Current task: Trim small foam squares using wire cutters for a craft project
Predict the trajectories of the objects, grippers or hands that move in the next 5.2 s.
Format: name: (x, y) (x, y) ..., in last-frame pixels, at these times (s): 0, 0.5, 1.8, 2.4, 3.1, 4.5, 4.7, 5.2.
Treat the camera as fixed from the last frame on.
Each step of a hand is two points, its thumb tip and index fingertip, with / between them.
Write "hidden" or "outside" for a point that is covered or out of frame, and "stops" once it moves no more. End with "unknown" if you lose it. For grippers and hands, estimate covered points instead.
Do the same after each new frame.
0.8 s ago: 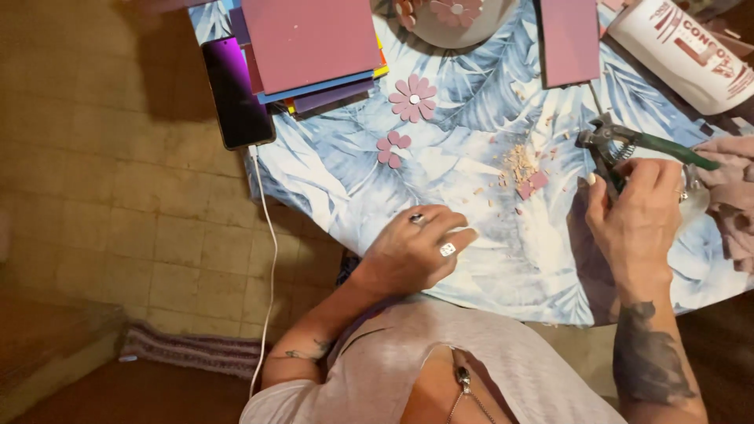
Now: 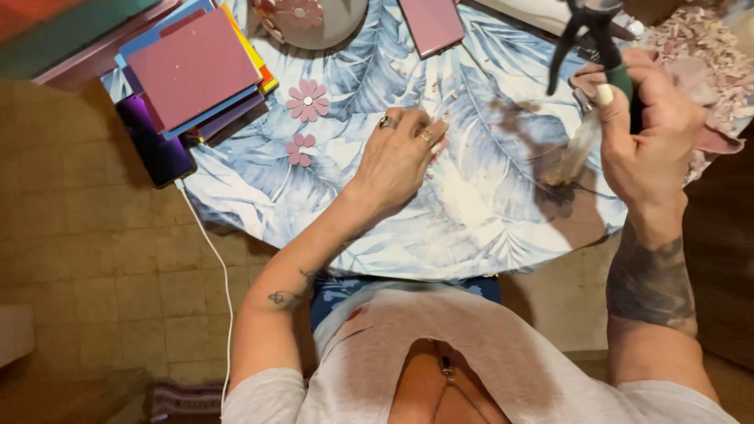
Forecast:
green-handled wire cutters: (596, 45) (518, 83) (502, 49) (482, 79) (461, 98) stops
small pink foam square: hidden hidden (427, 73) (411, 74) (411, 87) (411, 98) stops
left hand: (441, 143)/(441, 130) (424, 143)/(432, 133) (422, 97)/(423, 57) (406, 77)/(406, 60) (406, 88)/(411, 73) (406, 99)/(411, 86) (410, 102)/(412, 89) (408, 95)/(409, 84)
right hand: (605, 82)/(607, 83) (528, 116)/(538, 118) (508, 84)/(503, 52) (502, 101)/(499, 77) (494, 123)/(484, 85) (489, 119)/(490, 100) (489, 115)/(491, 100) (479, 115)/(482, 86)

